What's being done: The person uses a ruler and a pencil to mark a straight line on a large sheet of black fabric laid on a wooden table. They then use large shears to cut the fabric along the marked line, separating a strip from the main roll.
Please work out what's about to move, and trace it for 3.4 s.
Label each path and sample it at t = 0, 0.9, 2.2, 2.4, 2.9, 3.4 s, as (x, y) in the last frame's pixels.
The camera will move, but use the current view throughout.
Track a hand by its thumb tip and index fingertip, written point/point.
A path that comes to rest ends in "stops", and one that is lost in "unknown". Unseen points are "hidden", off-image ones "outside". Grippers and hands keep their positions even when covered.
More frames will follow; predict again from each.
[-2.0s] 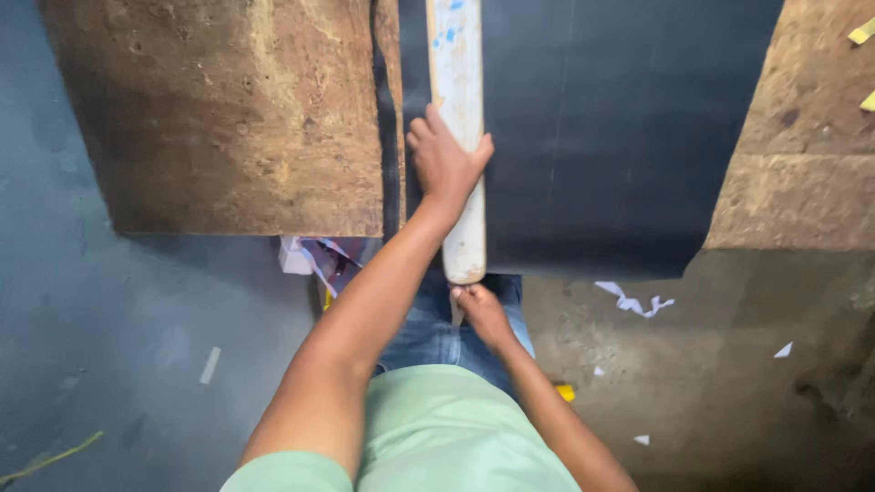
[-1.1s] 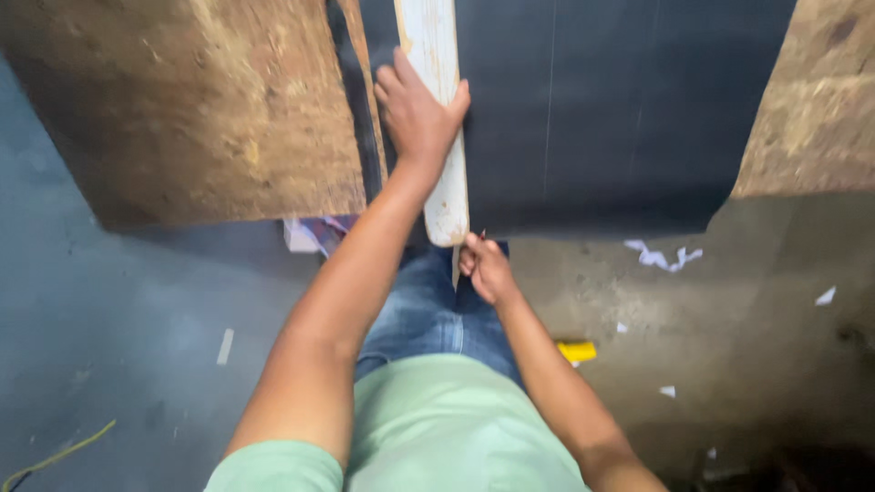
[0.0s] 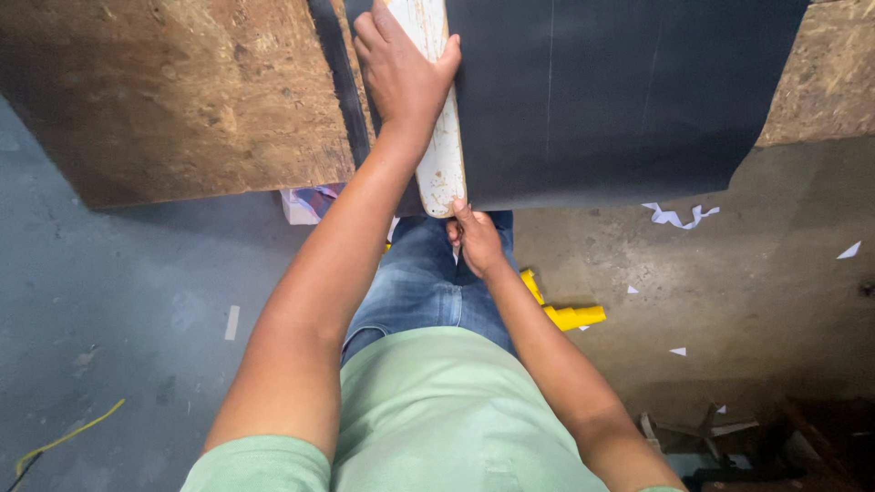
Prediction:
long white wooden ruler: (432, 82) (422, 23) outside outside outside outside
red pencil: hidden hidden hidden (473, 224) outside hidden
left hand: (457, 45)/(380, 8) outside outside outside outside outside
right hand: (457, 206)/(452, 233) (455, 208)/(454, 242) (459, 214)/(450, 241) (458, 231)/(460, 242) outside outside

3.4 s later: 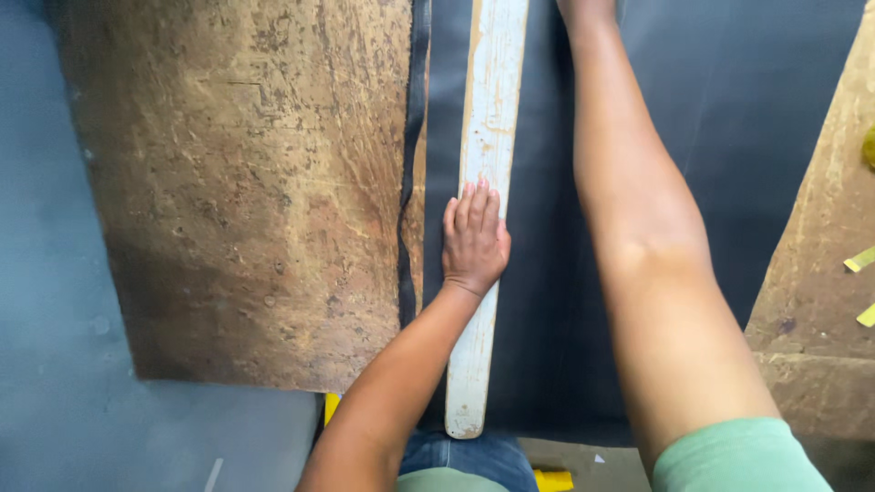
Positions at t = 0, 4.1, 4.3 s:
long white wooden ruler: (487, 191) (274, 302) (271, 307)
red pencil: hidden (512, 439) (487, 400)
left hand: (503, 229)/(499, 200) (308, 270)/(277, 266) (284, 283)/(252, 273)
right hand: (583, 33)/(582, 27) (517, 475)/(518, 450) (491, 439)/(490, 418)

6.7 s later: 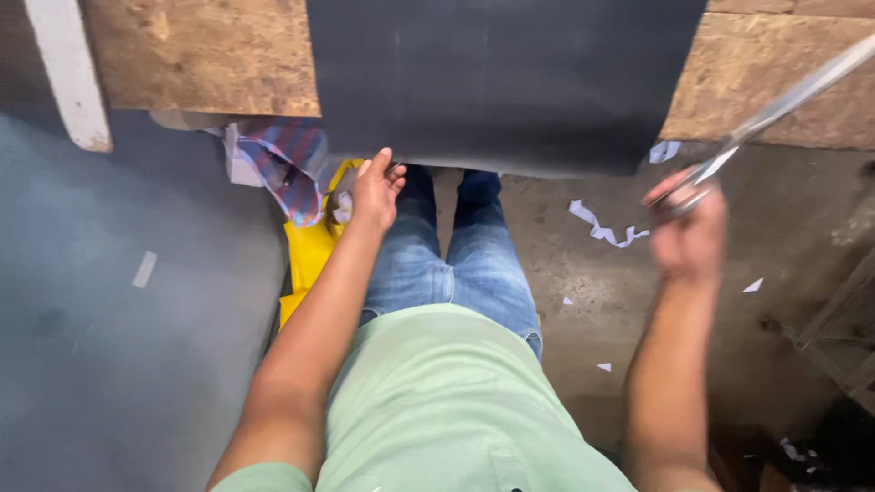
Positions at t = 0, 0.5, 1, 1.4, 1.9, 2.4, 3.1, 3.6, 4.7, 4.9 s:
large metal shears: (738, 139) (420, 244) (396, 204) (393, 203) (394, 203) (395, 204) (388, 173) (383, 142) (376, 90) (365, 67)
large black fabric sheet: (495, 82) (481, 119) (473, 133) (470, 140) (470, 145) (470, 144) (470, 139) (468, 131) (470, 109) (470, 104)
left hand: (387, 154)/(382, 164) (394, 155)/(391, 168) (390, 156)/(391, 170) (384, 160)/(385, 168) (383, 160)/(386, 169) (384, 159)/(388, 169) (382, 162)/(387, 173) (380, 161)/(386, 182) (384, 158)/(396, 173) (379, 161)/(390, 174)
right hand: (678, 198)/(679, 191) (422, 301)/(429, 305) (384, 258)/(398, 256) (382, 256)/(397, 257) (382, 253)/(398, 259) (387, 250)/(397, 260) (376, 221)/(394, 234) (371, 196)/(390, 208) (372, 139)/(393, 162) (366, 119)/(393, 143)

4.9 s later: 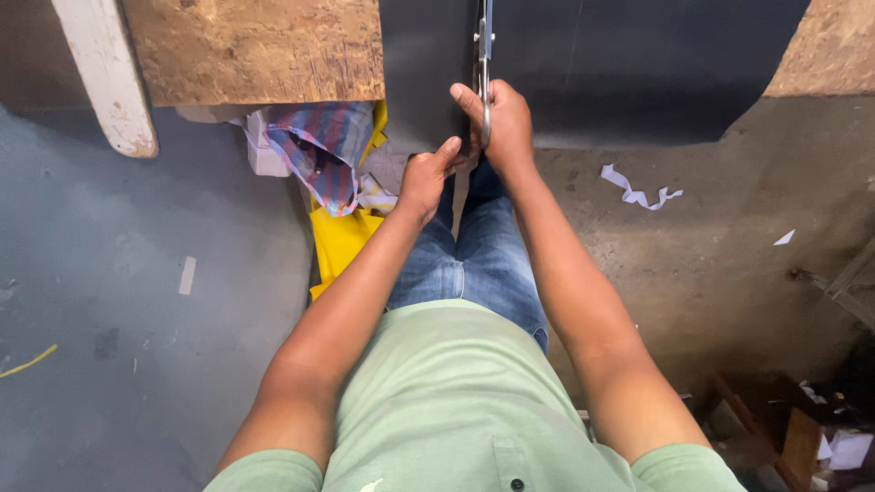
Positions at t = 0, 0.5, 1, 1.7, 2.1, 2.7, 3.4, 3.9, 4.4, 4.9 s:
large metal shears: (484, 37) outside outside outside outside outside hidden hidden hidden (536, 8)
large black fabric sheet: (577, 71) (581, 50) (592, 9) outside outside outside outside outside outside outside
left hand: (460, 143)/(469, 156) (460, 146)/(474, 147) (457, 148)/(473, 147) (457, 150)/(470, 155) (461, 150)/(469, 171) (458, 155)/(462, 175) (461, 156)/(464, 181) (461, 158)/(464, 178) (473, 155)/(475, 171) (519, 155)/(497, 159)
right hand: (456, 96)/(483, 122) (452, 18)/(478, 47) outside outside outside outside unknown

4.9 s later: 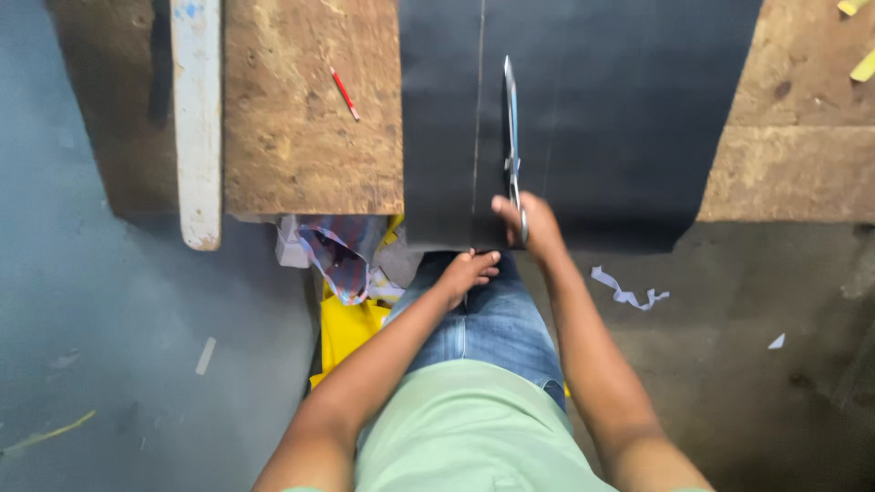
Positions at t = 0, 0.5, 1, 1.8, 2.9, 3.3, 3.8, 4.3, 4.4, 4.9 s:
large metal shears: (513, 157) (547, 329) (531, 297) (528, 285) (533, 259) (537, 241) (540, 230) (541, 208) (540, 199) (549, 166)
large black fabric sheet: (567, 123) (563, 179) (556, 210) (557, 216) (564, 212) (563, 209) (559, 206) (556, 201) stops
left hand: (505, 258)/(489, 260) (533, 242)/(524, 250) (541, 248)/(534, 252) (543, 250)/(537, 252) (541, 251)/(541, 260) (538, 251)/(544, 262) (533, 247)/(533, 265) (529, 246)/(535, 262) stops
right hand: (493, 211)/(510, 236) (544, 374)/(544, 378) (519, 340)/(522, 342) (516, 330)/(518, 338) (516, 303)/(525, 316) (516, 282)/(527, 297) (519, 272)/(530, 286) (523, 249)/(531, 263) (522, 240)/(531, 252) (532, 206)/(540, 220)

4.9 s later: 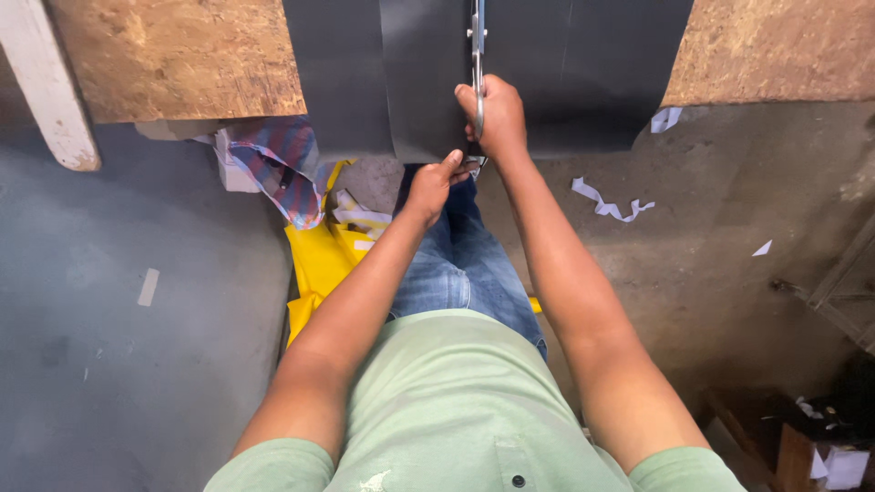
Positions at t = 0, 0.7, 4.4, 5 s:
large metal shears: (479, 36) outside hidden (567, 181)
large black fabric sheet: (487, 77) (488, 56) outside (484, 37)
left hand: (464, 154)/(480, 162) (462, 155)/(477, 164) (497, 137)/(501, 151) (539, 146)/(526, 153)
right hand: (461, 94)/(473, 112) outside/(472, 4) unknown

